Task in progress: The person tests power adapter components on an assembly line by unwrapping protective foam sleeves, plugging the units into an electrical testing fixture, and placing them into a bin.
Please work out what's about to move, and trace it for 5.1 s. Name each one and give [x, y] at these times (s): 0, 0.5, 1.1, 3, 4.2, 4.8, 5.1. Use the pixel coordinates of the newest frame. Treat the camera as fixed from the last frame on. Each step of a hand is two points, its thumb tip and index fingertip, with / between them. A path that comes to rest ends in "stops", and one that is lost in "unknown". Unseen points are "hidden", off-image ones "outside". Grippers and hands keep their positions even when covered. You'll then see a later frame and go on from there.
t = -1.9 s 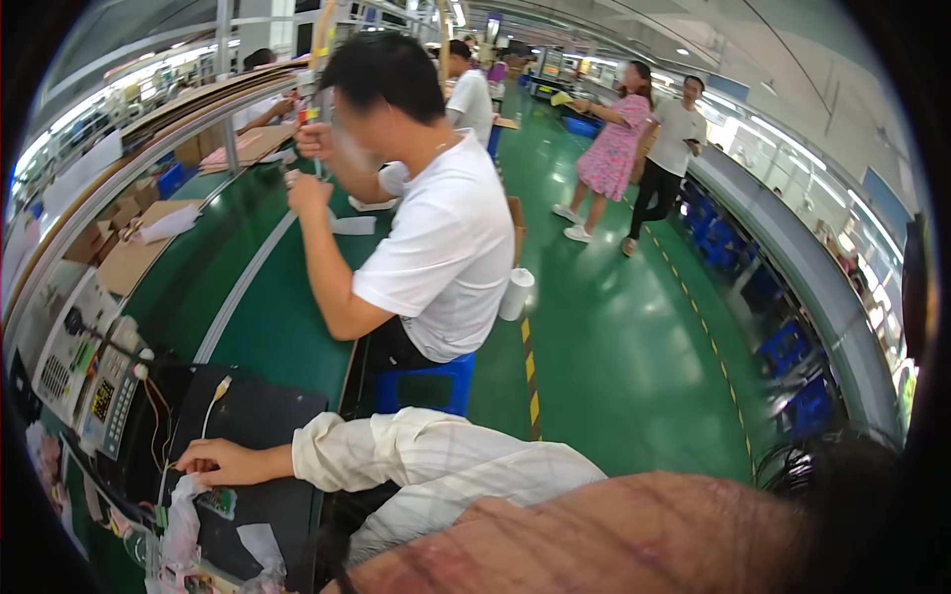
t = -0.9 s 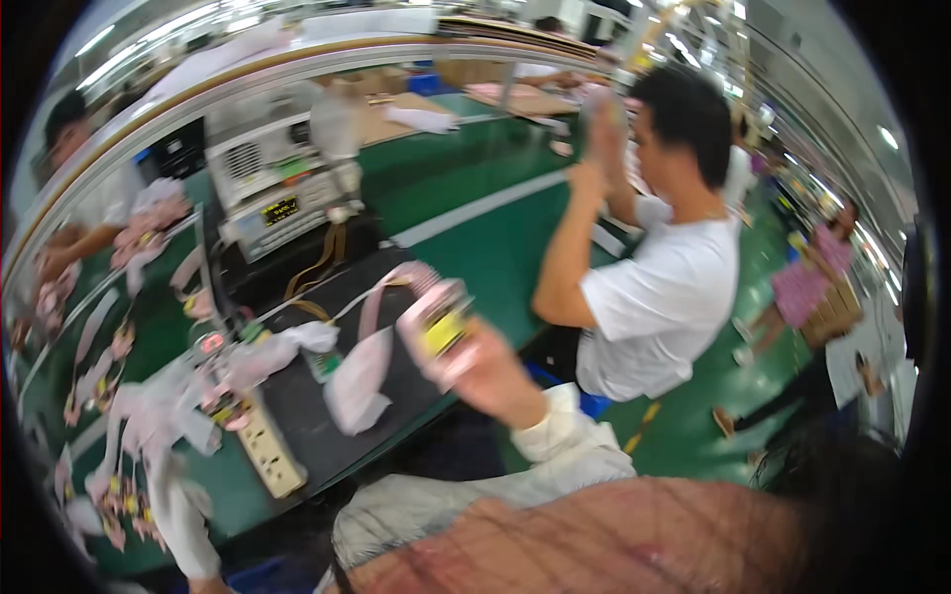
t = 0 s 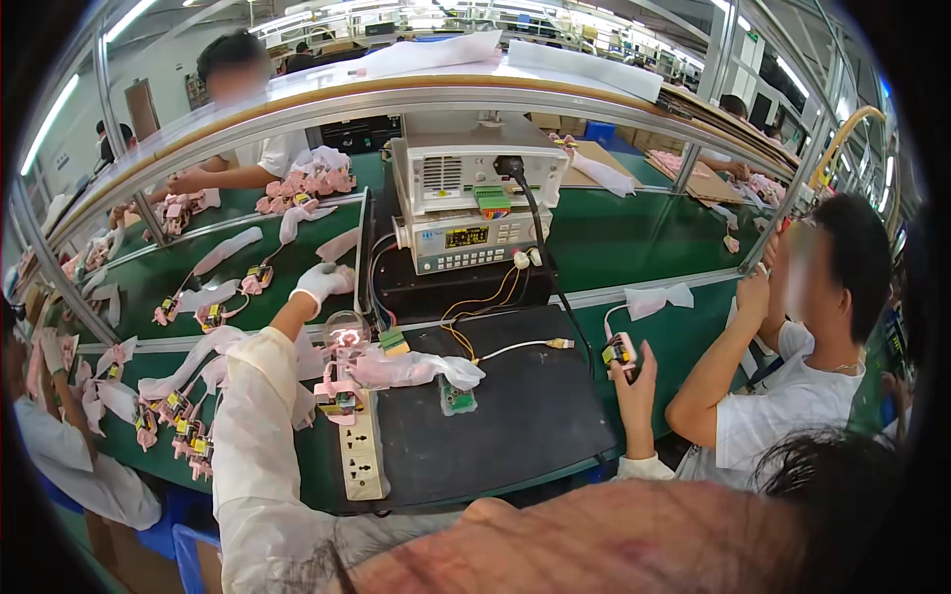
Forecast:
pink power adapter with sleeved cable: [340, 278] [357, 367] [446, 424] [108, 354] hidden hidden hidden
pink power adapter with sleeved cable: [257, 278] [257, 278] [257, 278] [257, 278] [339, 256] [247, 409] outside
left hand: [365, 274]/[365, 265] [299, 290]/[298, 249] [307, 412]/[305, 374] [119, 335]/[117, 334] [350, 265]/[350, 251] [207, 353]/[225, 300] [275, 542]/[332, 459]
right hand: [629, 375]/[656, 354] [516, 456]/[524, 430] [472, 452]/[493, 418] [404, 492]/[394, 484] [523, 451]/[517, 441] [444, 488]/[444, 463] [404, 551]/[376, 508]

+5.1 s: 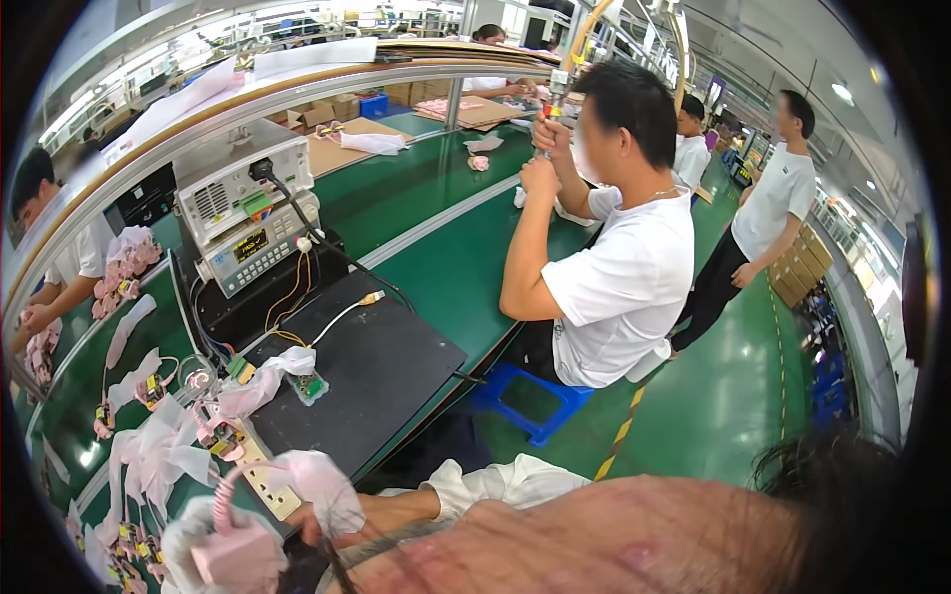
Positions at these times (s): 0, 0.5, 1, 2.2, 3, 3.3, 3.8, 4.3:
pink power adapter with sleeved cable: [223, 441] [223, 441] [223, 441] [223, 441] [219, 433] [194, 441] [181, 517] [344, 394]
pink power adapter with sleeved cable: [238, 557] [316, 502] [338, 544] [261, 491] [272, 490] [270, 489] [255, 491] [255, 491]
left hand: [228, 587]/[217, 492] [336, 487]/[316, 471] [350, 549]/[351, 529] [268, 514]/[251, 480] [243, 452]/[233, 435] [220, 451]/[214, 436] [214, 529]/[200, 499] [307, 447]/[311, 411]
right hand: [350, 549]/[302, 527] [358, 533]/[312, 497] [362, 550]/[313, 512] [342, 382]/[337, 370] [320, 359]/[313, 348] [315, 372]/[307, 360] [334, 509]/[292, 477] [399, 423]/[365, 375]

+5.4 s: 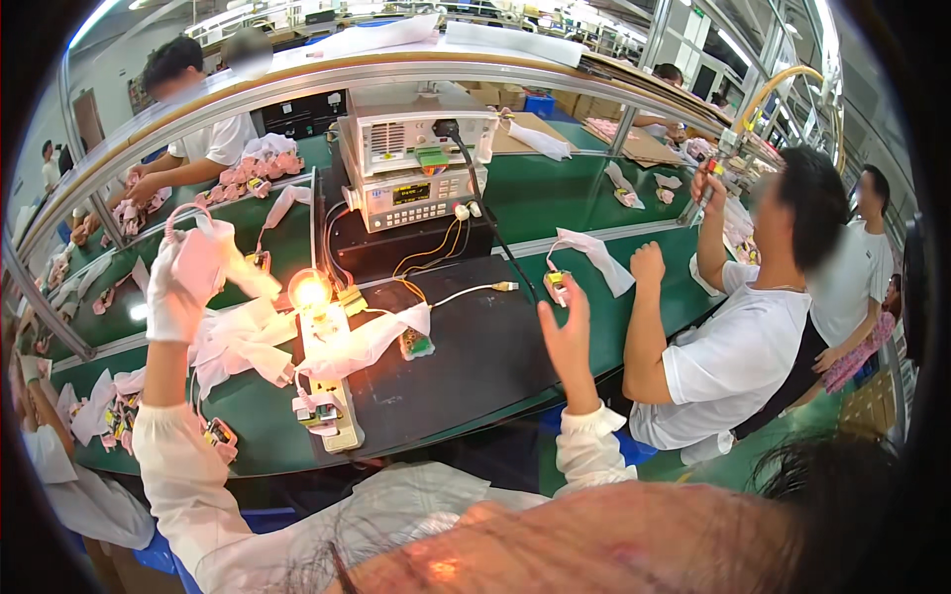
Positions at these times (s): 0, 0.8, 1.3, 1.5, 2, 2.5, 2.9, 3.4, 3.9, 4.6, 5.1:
pink power adapter with sleeved cable: [316, 411] [316, 411] [316, 411] [316, 411] [316, 411] [316, 411] [316, 411] [321, 412] [320, 414] [320, 415] [336, 437]
pink power adapter with sleeved cable: [193, 263] [354, 443] [366, 413] [357, 423] [270, 344] [312, 341] [302, 353] stops
left hand: [177, 244]/[189, 227] [354, 447]/[362, 414] [360, 433]/[358, 386] [342, 442]/[352, 413] [271, 362]/[278, 342] [314, 366]/[313, 347] [306, 377]/[303, 360] [307, 421]/[311, 397] [326, 428]/[320, 403] [315, 431]/[309, 403] [323, 442]/[333, 413]
right hand: [542, 308]/[566, 281] [404, 462]/[379, 432] [395, 429]/[384, 386] [389, 425]/[371, 382] [381, 309]/[364, 291] [417, 350]/[405, 351] [443, 330]/[423, 336] [442, 331]/[438, 322] [435, 322]/[429, 312] [424, 328]/[418, 301] [449, 368]/[447, 335]

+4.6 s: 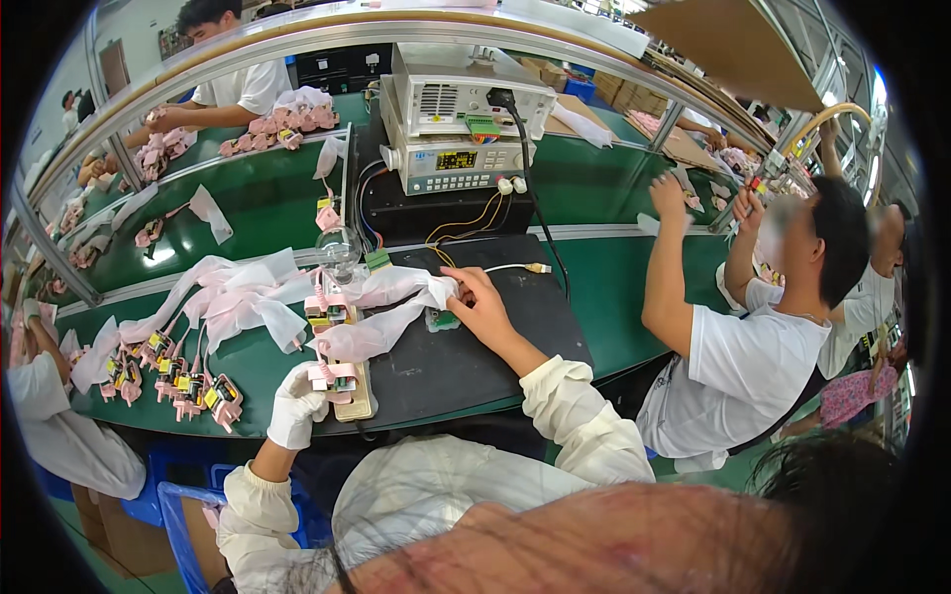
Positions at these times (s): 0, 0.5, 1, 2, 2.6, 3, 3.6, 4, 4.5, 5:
pink power adapter with sleeved cable: [334, 380] [351, 407] [459, 412] [599, 270] [591, 271] [591, 271] [591, 271] hidden hidden hidden
pink power adapter with sleeved cable: [327, 215] [327, 215] [327, 215] hidden [247, 174] [314, 414] [447, 419] [437, 424] [442, 431] [444, 435]
left hand: [326, 396]/[322, 366] [336, 411]/[348, 380] [425, 419]/[442, 392] [344, 230]/[339, 199] [231, 180]/[240, 160] [264, 382]/[282, 337] [406, 452]/[398, 384] [407, 447]/[403, 383] [406, 455]/[404, 405] [411, 459]/[404, 412]
right hand: [451, 300]/[448, 272] [475, 346]/[478, 311] [465, 437]/[470, 371] [590, 278]/[616, 254] [561, 308]/[576, 280] [429, 490]/[388, 446] [440, 464]/[445, 380] [432, 469]/[437, 382] [433, 475]/[438, 396] [438, 481]/[437, 402]

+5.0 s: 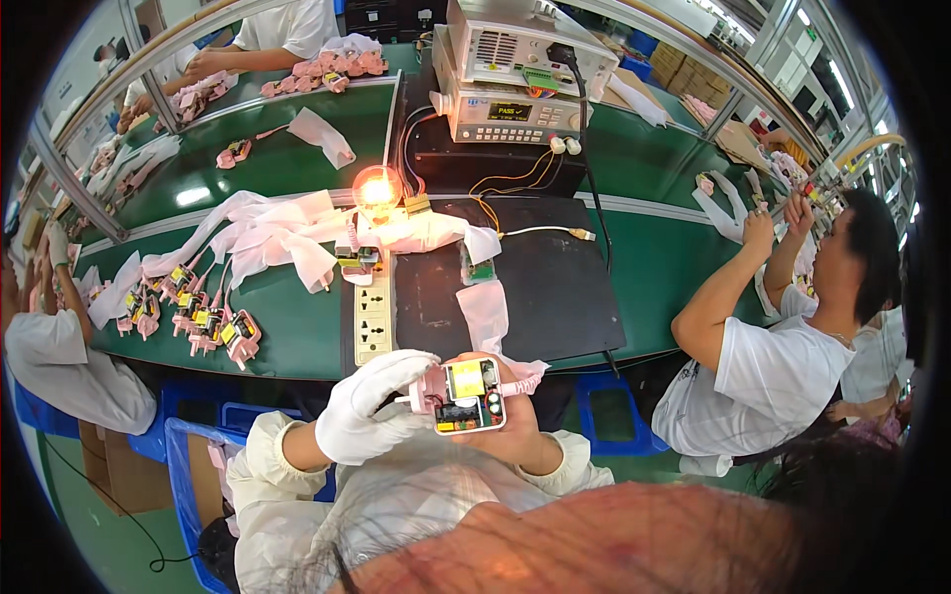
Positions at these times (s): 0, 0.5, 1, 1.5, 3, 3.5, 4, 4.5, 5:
pink power adapter with sleeved cable: [467, 395] [459, 393] [415, 436] [407, 469] [363, 323] [359, 318] stops
left hand: [428, 416]/[428, 365] [428, 420]/[428, 366] [386, 451]/[404, 430] [374, 474]/[413, 439] [356, 339]/[351, 315] [364, 341]/[354, 315] [346, 277]/[343, 253] [359, 274]/[359, 254] [357, 274]/[356, 253]
right hand: [452, 443]/[463, 359] [455, 440]/[457, 353] [443, 460]/[419, 413] [435, 378]/[420, 347] [518, 340]/[515, 324] [519, 266]/[514, 246] [500, 256]/[496, 241] stops

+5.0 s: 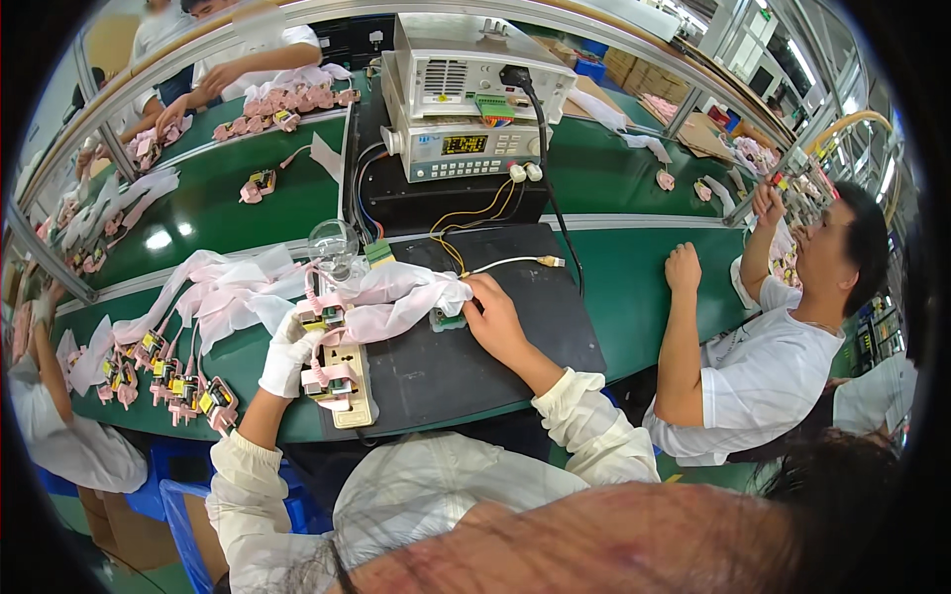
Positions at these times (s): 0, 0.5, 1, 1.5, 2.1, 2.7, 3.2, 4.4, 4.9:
pink power adapter with sleeved cable: [322, 318] [320, 313] [324, 314] [271, 296] [320, 438] [632, 409] [658, 336] [596, 281] [596, 281]
pink power adapter with sleeved cable: [259, 186] [259, 186] [259, 186] [259, 186] [259, 186] [259, 186] [259, 186] [212, 160] [69, 256]
left hand: [324, 331]/[322, 308] [320, 329]/[319, 306] [325, 325]/[327, 301] [263, 312]/[267, 277] [306, 459]/[320, 394] [622, 423]/[631, 378] [381, 248]/[394, 225] [193, 160]/[196, 153] [66, 263]/[62, 255]
right hand: [470, 299]/[462, 285] [476, 292]/[468, 276] [471, 293]/[464, 279] [466, 297]/[459, 283] [428, 475]/[420, 403] [644, 445]/[640, 374] [677, 349]/[663, 315] [620, 302]/[632, 282] [622, 317]/[629, 296]

